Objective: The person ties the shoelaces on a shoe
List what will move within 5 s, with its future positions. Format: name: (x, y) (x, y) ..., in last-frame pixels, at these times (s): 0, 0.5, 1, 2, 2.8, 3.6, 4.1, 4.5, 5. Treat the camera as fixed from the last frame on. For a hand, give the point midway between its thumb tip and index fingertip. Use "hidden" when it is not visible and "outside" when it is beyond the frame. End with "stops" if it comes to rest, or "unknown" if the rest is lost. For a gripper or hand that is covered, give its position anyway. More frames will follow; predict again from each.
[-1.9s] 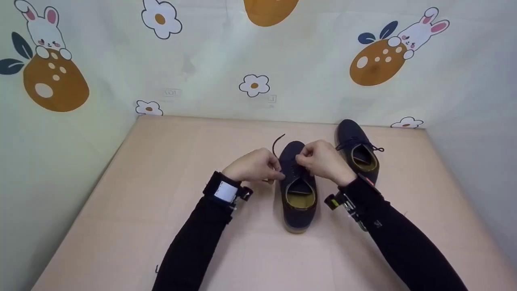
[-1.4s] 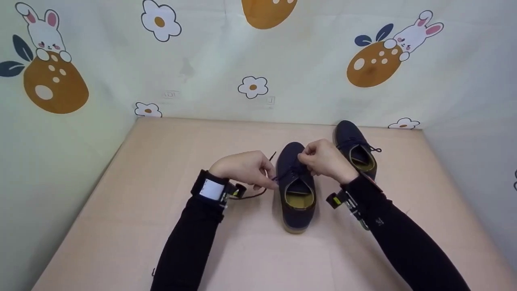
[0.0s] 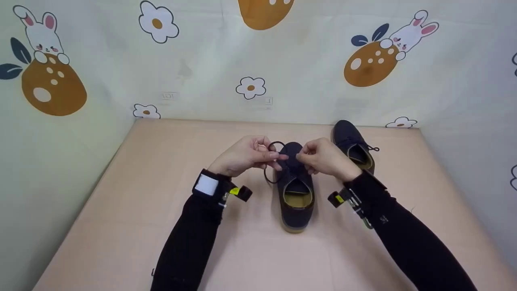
left hand: (274, 158) (283, 170) (277, 168) (290, 174) (291, 173) (289, 170) stops
right hand: (296, 162) (296, 165) (298, 166) (296, 163) (298, 163) (291, 176) (296, 181) (304, 175) (293, 172)

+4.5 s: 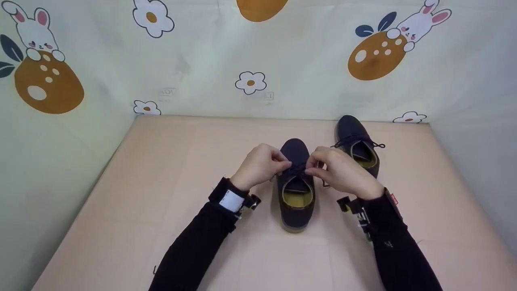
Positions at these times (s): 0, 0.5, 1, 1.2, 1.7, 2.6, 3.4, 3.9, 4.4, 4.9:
left hand: (287, 169) (289, 165) (293, 166) (295, 166) (296, 168) (298, 171) (285, 156) (289, 167) (284, 167) (271, 167)
right hand: (304, 173) (293, 171) (293, 172) (295, 174) (296, 176) (301, 170) (300, 165) (294, 166) (297, 171) (312, 169)

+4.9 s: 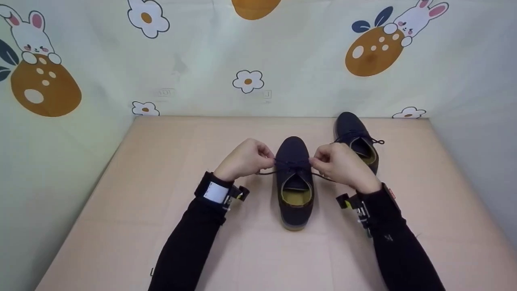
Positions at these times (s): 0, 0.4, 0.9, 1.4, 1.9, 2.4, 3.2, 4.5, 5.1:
left hand: (270, 165) (265, 169) (271, 172) (258, 172) (264, 171) (256, 175) (262, 172) stops
right hand: (310, 167) (314, 171) (312, 170) (317, 171) (317, 175) (319, 177) (319, 175) (316, 174) (313, 179)

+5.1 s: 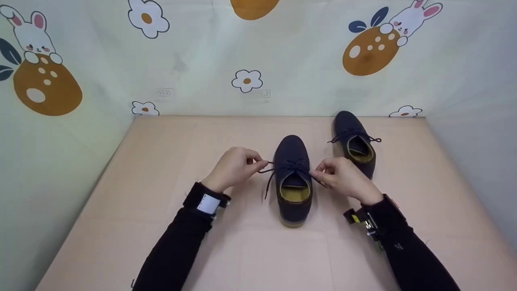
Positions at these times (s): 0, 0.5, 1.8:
left hand: (262, 168) (261, 169) (250, 181)
right hand: (311, 177) (310, 179) (325, 181)

